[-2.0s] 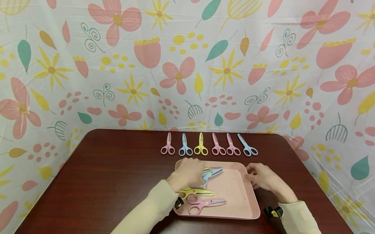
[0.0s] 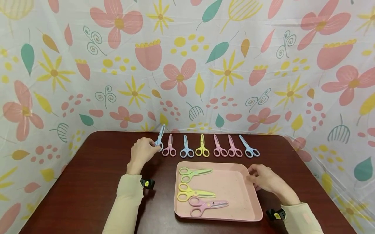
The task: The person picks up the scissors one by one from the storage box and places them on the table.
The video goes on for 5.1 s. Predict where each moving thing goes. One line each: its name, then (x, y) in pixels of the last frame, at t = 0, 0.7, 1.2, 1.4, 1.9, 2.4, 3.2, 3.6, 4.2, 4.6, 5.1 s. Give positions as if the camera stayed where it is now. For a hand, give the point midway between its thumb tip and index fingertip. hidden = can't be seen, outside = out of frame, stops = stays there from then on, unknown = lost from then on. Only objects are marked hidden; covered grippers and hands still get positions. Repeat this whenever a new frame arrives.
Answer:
light blue scissors: (159, 140) (155, 142) (155, 144) stops
left hand: (164, 148) (160, 150) (159, 153) (159, 153) (158, 154) (158, 153) (159, 154) (159, 152) (166, 149) (175, 152) (190, 161)

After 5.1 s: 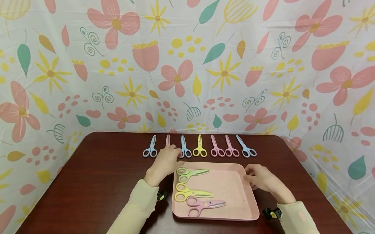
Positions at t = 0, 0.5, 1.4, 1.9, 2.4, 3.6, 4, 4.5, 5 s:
light green scissors: (191, 174) (192, 174) (193, 175) (193, 176) (193, 176) (194, 166) (189, 156) (178, 149) (169, 145)
left hand: (188, 161) (190, 172) (191, 181) (191, 180) (191, 182) (188, 171) (184, 165) (175, 159) (168, 155)

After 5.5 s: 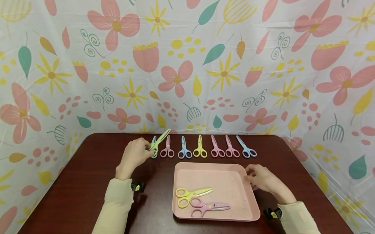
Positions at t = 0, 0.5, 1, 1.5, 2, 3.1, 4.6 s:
light green scissors: (158, 142) (148, 141) (141, 141) (139, 142) (137, 144) stops
left hand: (158, 151) (150, 149) (144, 149) (143, 151) (141, 153) stops

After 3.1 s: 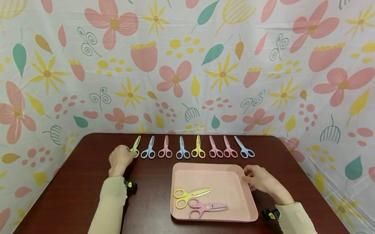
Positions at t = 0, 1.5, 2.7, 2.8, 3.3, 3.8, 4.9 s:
left hand: (139, 155) (137, 155) (146, 149) (148, 149) (155, 150) (162, 157) (188, 192)

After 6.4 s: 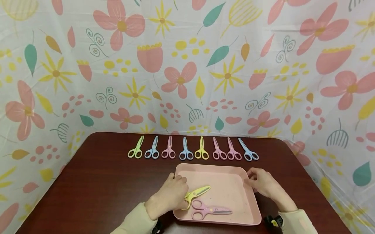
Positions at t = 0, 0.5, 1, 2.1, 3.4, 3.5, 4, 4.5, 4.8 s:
yellow scissors: (194, 194) (193, 193) (190, 180) (153, 148) (127, 142) (126, 142) (125, 144) (123, 142) (122, 143)
left hand: (189, 200) (188, 197) (184, 187) (154, 159) (129, 150) (128, 150) (127, 150) stops

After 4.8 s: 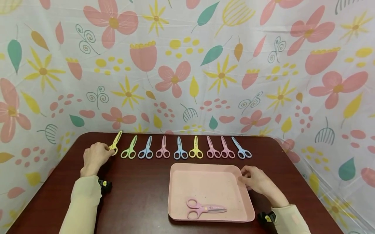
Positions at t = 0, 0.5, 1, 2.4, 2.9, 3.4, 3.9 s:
left hand: (118, 152) (116, 155) (117, 156) (117, 150) (124, 146) (146, 150) (171, 163)

